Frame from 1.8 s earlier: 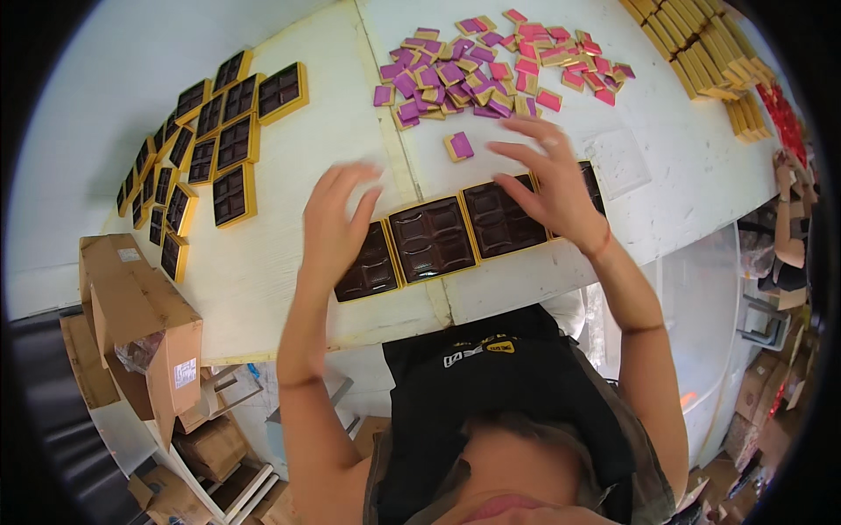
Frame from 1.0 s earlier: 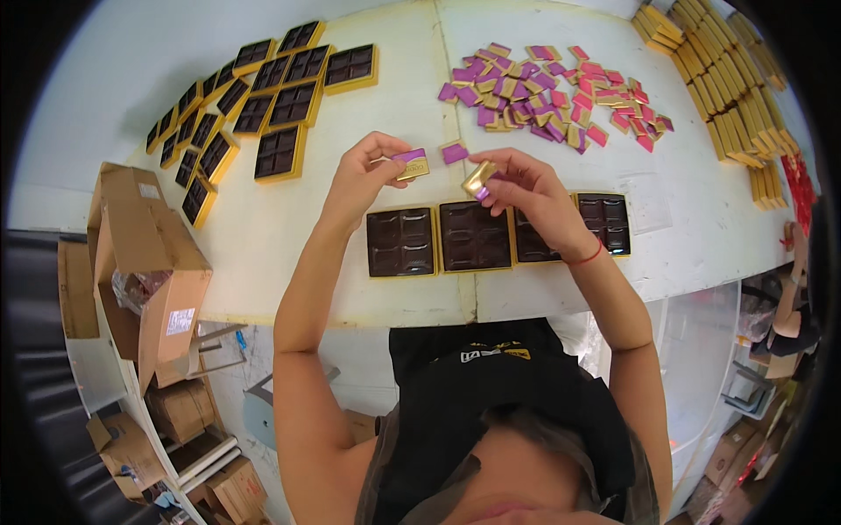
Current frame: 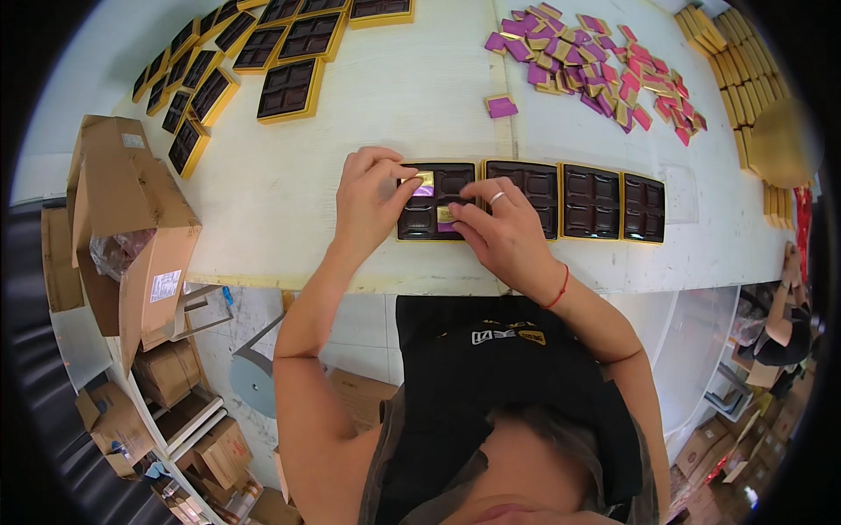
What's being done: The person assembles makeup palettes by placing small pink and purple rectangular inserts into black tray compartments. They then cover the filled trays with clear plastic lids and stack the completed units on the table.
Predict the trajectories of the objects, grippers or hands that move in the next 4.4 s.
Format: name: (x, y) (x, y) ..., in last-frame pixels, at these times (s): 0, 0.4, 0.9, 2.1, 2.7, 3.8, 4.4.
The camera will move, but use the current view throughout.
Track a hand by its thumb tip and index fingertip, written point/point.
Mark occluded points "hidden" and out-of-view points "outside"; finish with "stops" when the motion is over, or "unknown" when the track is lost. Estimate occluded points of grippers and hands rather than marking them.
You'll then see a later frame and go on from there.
purple and gold insert: hidden hidden (597, 90) (506, 184) stops
purple and gold insert: hidden hidden (620, 114) (540, 214) (536, 226) stops
purple and gold insert: (501, 106) (501, 106) (501, 106) (501, 106) (501, 106) (569, 181) (576, 201)
purple and gold insert: hidden hidden hidden (617, 117) (617, 117) (613, 216) (602, 236)
left hand: (410, 179)/(410, 166) (423, 202)/(422, 185) (586, 107)/(593, 95) (492, 184)/(494, 174) (499, 134)/(501, 113) (560, 175)/(558, 168) (563, 181)/(571, 166)
right hand: (464, 224)/(459, 213) (459, 269)/(457, 236) (619, 115)/(622, 101) (547, 226)/(549, 219) (577, 177)/(580, 163) (608, 222)/(610, 207) (605, 223)/(607, 207)

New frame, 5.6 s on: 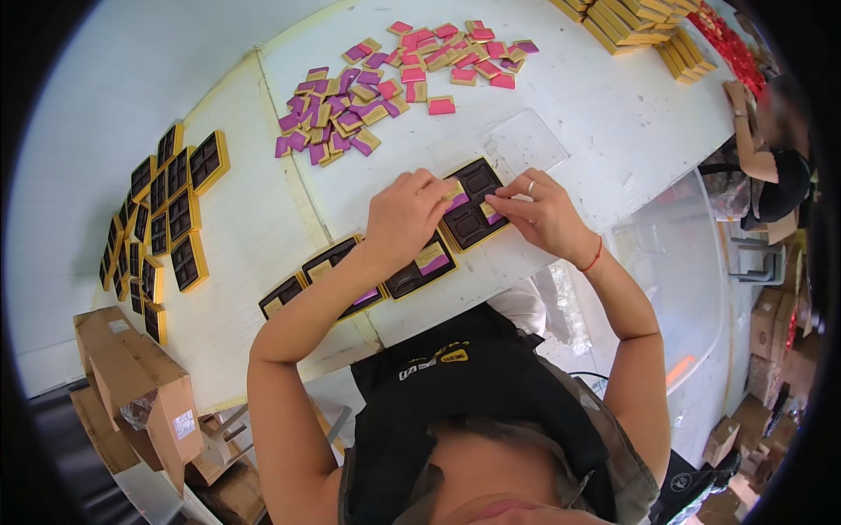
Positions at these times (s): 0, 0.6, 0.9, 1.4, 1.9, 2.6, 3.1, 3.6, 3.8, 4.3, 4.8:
pink and gold insert: (440, 105) (443, 107) (414, 129) (289, 303) (295, 333) (299, 330) (298, 331) (292, 336) stops
pink and gold insert: hidden (463, 75) (464, 76) (351, 240) (298, 277) (280, 301) (295, 298) hidden hidden hidden (292, 297)
pink and gold insert: hidden hidden hidden hidden hidden hidden hidden hidden (416, 79) (406, 119) (333, 293)
pink and gold insert: hidden hidden hidden hidden hidden hidden hidden hidden (516, 77) (513, 72) (352, 247)
left hand: (447, 207)/(447, 191) (450, 117)/(449, 91) (409, 124)/(414, 110) (288, 306)/(281, 292) (295, 335)/(286, 323) (326, 342)/(299, 321) (323, 340)/(302, 322) (336, 218)/(331, 201) (423, 114)/(413, 98) (418, 138)/(407, 121) (342, 295)/(336, 285)
right hand: (505, 216)/(489, 203) (478, 90)/(477, 77) (466, 77)/(465, 73) (369, 226)/(354, 235) (318, 279)/(292, 260) (297, 293)/(282, 289) (321, 303)/(310, 290) (431, 104)/(422, 79) (509, 81)/(519, 70) (515, 82)/(516, 76) (377, 241)/(353, 238)

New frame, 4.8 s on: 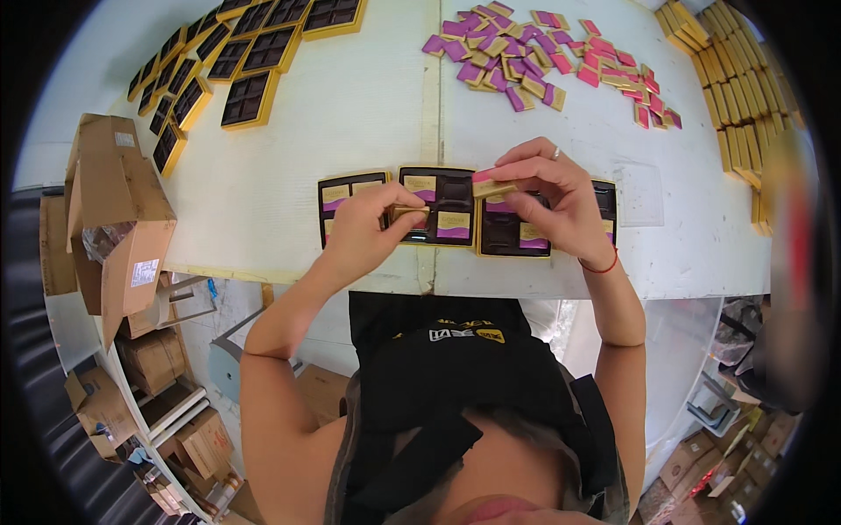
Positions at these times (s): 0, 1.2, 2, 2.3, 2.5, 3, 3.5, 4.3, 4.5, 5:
pink and gold insert: (493, 184) (451, 192) stops
pink and gold insert: hidden hidden (584, 73) (581, 96) (555, 130) (505, 226) (500, 230) (501, 244) stops
pink and gold insert: hidden hidden (629, 116) (637, 128) (624, 127) (543, 193) (534, 200) (532, 200) (534, 210) (533, 213)
left hand: (418, 220)/(417, 207) (409, 251)/(426, 227) (574, 79)/(574, 70) (572, 93)/(573, 87) (545, 119)/(557, 112) (494, 228)/(505, 211) (491, 233)/(486, 229) (491, 269)/(502, 236) (495, 267)/(502, 234) (517, 226)/(519, 197)
right hand: (510, 193)/(495, 175) (458, 196)/(445, 181) (620, 115)/(634, 116) (630, 130)/(631, 126) (626, 137)/(620, 129) (544, 201)/(546, 184) (538, 200)/(531, 186) (545, 201)/(536, 188) (546, 212)/(541, 203) (570, 200)/(563, 179)

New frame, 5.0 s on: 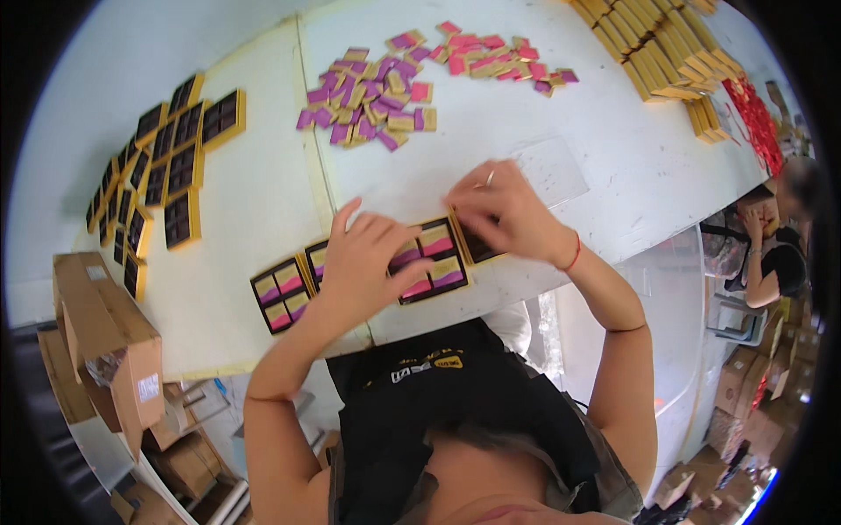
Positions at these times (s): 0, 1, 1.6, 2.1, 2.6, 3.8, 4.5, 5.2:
gold box with black tray: (488, 226) (488, 226) (488, 226) (488, 226) (488, 226) (488, 226) (504, 228) (526, 205)
purple and gold insert: (475, 209) (475, 209) (475, 209) (475, 209) (475, 209) (475, 209) (486, 188) (494, 173)
purple and gold insert: (515, 230) (515, 230) (515, 230) (515, 230) (515, 230) (515, 230) (494, 221) (477, 213)
pink and gold insert: hidden (450, 142) (487, 232) (484, 231) (497, 238) (494, 241) (485, 206) (476, 176)
pink and gold insert: hidden (530, 159) (510, 191) (502, 192) (503, 203) (516, 204) (505, 205) (496, 205)
clear plastic lid: (552, 172) (552, 172) (552, 172) (552, 172) (552, 172) (568, 174) (511, 226) (529, 205)
left hand: (425, 258)/(416, 230) (450, 124)/(470, 126) (487, 221)/(483, 206) (494, 243)/(478, 218) (497, 242)/(499, 226) (483, 265)/(472, 182) (474, 268)/(477, 187) (487, 238)/(501, 166)
right hand: (469, 211)/(453, 196) (523, 170)/(514, 148) (517, 181)/(517, 171) (515, 193)/(509, 177) (519, 208)/(504, 196) (561, 198)/(556, 159) (513, 273)/(494, 235) (627, 266)/(623, 270)

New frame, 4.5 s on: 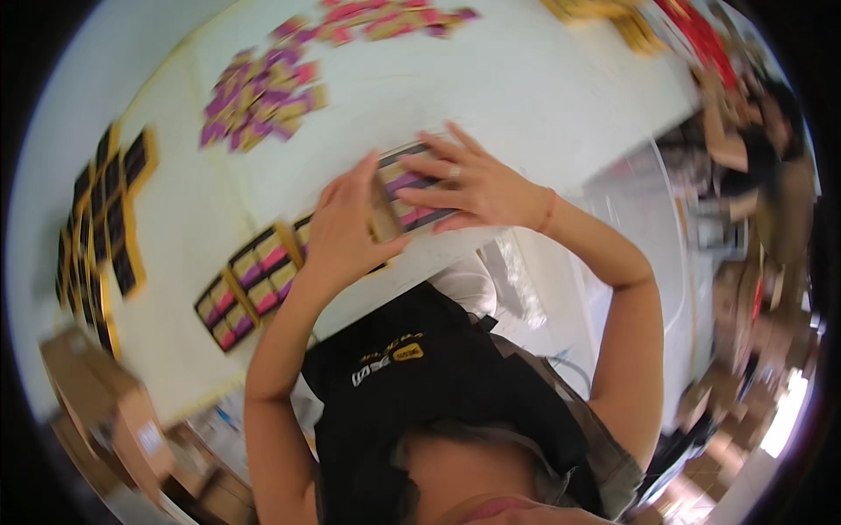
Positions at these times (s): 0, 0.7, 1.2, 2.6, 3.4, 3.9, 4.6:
gold box with black tray: (415, 188) (441, 157) (483, 120) stops
purple and gold insert: (394, 150) (407, 134) (426, 110) hidden hidden hidden hidden
purple and gold insert: (405, 183) (393, 179) (404, 147) hidden hidden hidden hidden
pink and gold insert: (393, 171) (380, 143) (402, 113) hidden hidden hidden hidden
pink and gold insert: (416, 163) (411, 167) (428, 141) hidden hidden hidden hidden
clear plastic lid: (422, 184) (434, 156) (485, 118) stops
clear plastic lid: hidden hidden hidden (410, 308) (234, 309) stops
clear plastic lid: hidden hidden hidden (452, 300) (447, 108) (430, 130) (274, 269)
clear plastic lid: hidden hidden hidden (447, 316) (337, 184) stops
left hand: (398, 238)/(373, 153) (403, 203)/(396, 124) (305, 220)/(265, 179) (390, 427)/(288, 245) (256, 307)/(199, 284) (278, 319)/(208, 280) (259, 302)/(220, 276)
right hand: (441, 232)/(405, 197) (584, 197)/(581, 202) (557, 185)/(550, 205) (432, 297)/(403, 287) (474, 141)/(455, 123) (444, 162)/(436, 147) (293, 295)/(234, 255)

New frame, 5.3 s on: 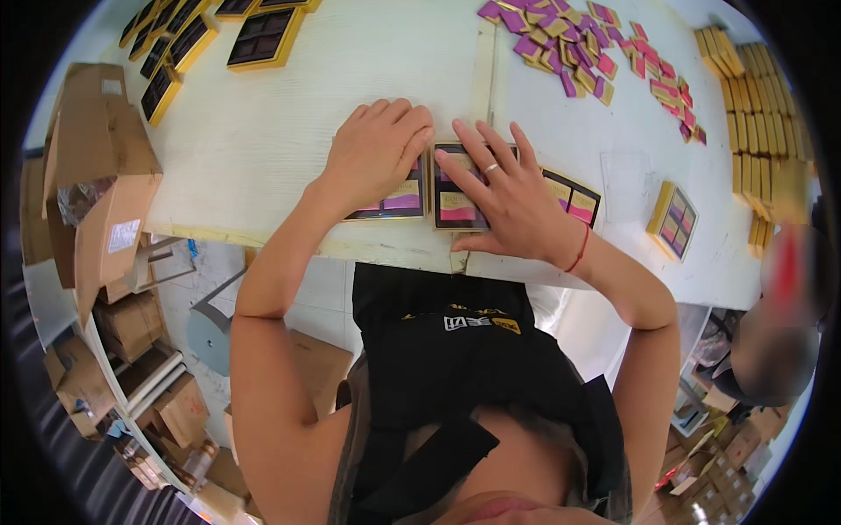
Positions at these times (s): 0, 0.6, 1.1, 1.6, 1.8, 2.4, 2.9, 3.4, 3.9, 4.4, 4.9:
gold box with black tray: (388, 181) (361, 198) (361, 180) (361, 180) (361, 180) (361, 180) (361, 180) (361, 180) (356, 171) (452, 192) (361, 170)
gold box with black tray: (473, 186) (473, 186) (473, 186) (473, 186) (473, 186) (473, 186) (473, 186) (473, 186) (473, 186) (473, 186) (373, 174)
gold box with black tray: (565, 207) (565, 207) (565, 207) (565, 207) (565, 207) (565, 207) (551, 218) (547, 197) (437, 188) (437, 188) (357, 165)
gold box with black tray: (673, 220) (673, 220) (673, 220) (673, 220) (673, 220) (673, 220) (673, 220) (673, 220) (670, 210) (650, 187) (400, 180)
purple and gold insert: (402, 196) (364, 202) (379, 199) (379, 199) (379, 199) (379, 199) (379, 199) (379, 199) hidden hidden hidden
purple and gold insert: (570, 239) (570, 239) (570, 239) (570, 239) (570, 239) (570, 239) (560, 243) (563, 233) (449, 213) hidden hidden
pink and gold insert: (540, 230) (540, 230) (540, 230) (540, 230) (540, 230) (540, 230) (531, 231) (535, 213) (405, 212) hidden hidden
clear plastic lid: (677, 220) (677, 220) (677, 220) (677, 220) (677, 220) (677, 220) (677, 220) (677, 220) (672, 211) (653, 190) (403, 182)
clear plastic lid: (386, 181) (351, 196) (360, 180) (360, 180) (360, 180) (360, 180) (360, 180) (360, 180) (355, 171) (452, 192) (362, 171)
clear plastic lid: (473, 186) (464, 188) (464, 188) (464, 188) (464, 188) (464, 188) (464, 188) (464, 188) (464, 188) (464, 188) (369, 171)
clear plastic lid: (626, 184) (628, 199) (562, 214) (561, 216) (617, 207) (556, 214) (549, 217) (553, 196) (437, 188) (437, 188) (357, 165)
left hand: (428, 136)/(413, 134) (398, 124)/(401, 126) (494, 255)/(516, 210) (490, 231)/(516, 205) (490, 234)/(513, 208) (524, 259)/(537, 201) (500, 247)/(528, 210) (406, 216)/(378, 184) (353, 219)/(339, 128) (413, 248)/(429, 142) (343, 191)/(346, 157)
right hand: (460, 242)/(441, 159) (610, 227)/(630, 158) (541, 255)/(569, 167) (566, 237)/(566, 183) (630, 234)/(649, 197) (558, 199)/(552, 164) (540, 263)/(543, 191) (524, 253)/(552, 168) (635, 239)/(675, 163) (640, 227)/(676, 172) (422, 285)/(425, 168)

